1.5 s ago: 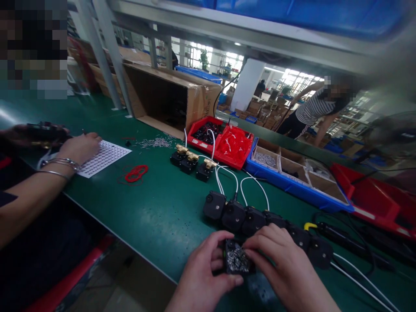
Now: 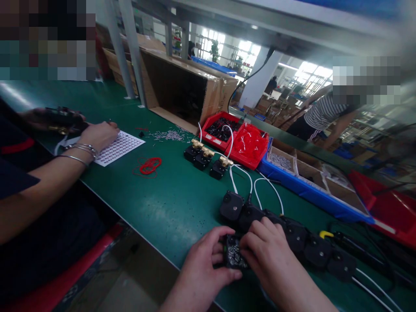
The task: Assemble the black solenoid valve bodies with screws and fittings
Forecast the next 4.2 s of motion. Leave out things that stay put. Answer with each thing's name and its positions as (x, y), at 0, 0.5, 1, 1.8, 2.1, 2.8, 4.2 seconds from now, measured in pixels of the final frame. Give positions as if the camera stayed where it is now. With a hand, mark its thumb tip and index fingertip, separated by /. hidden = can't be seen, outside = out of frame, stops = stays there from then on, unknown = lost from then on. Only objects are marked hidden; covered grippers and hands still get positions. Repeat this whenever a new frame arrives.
small black tray of screws: (235, 252) (238, 248) (237, 247) (233, 250) (230, 251) (227, 242) (221, 238)
left hand: (239, 280)/(235, 236) (239, 274)/(234, 232) (238, 273)/(234, 231) (237, 277)/(233, 233) (235, 279)/(230, 233) (227, 270)/(223, 227) (222, 262)/(219, 222)
right hand: (245, 245)/(242, 252) (256, 220)/(254, 225) (253, 213)/(252, 216) (246, 249)/(239, 252) (242, 247)/(239, 254) (240, 229)/(237, 238) (228, 222)/(231, 224)

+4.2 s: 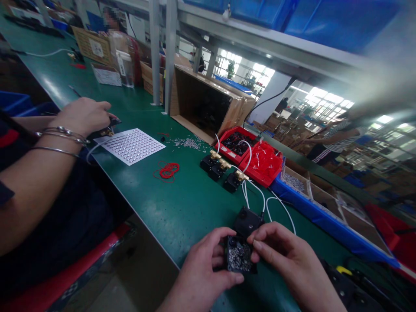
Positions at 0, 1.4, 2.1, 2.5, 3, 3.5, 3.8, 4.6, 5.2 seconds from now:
small black tray of screws: (239, 256) (230, 248) (219, 234) (208, 224) hidden hidden hidden hidden hidden
left hand: (241, 283)/(236, 238) (231, 273)/(227, 232) (219, 252)/(218, 220) (202, 233)/(211, 205) (241, 225)/(245, 216) stops
right hand: (252, 241)/(252, 242) (254, 214)/(251, 217) (246, 214)/(244, 217) (246, 212)/(244, 213) (244, 212)/(241, 216) (245, 214)/(243, 211) (245, 214)/(243, 213) (246, 212)/(244, 219) (246, 214)/(245, 210)

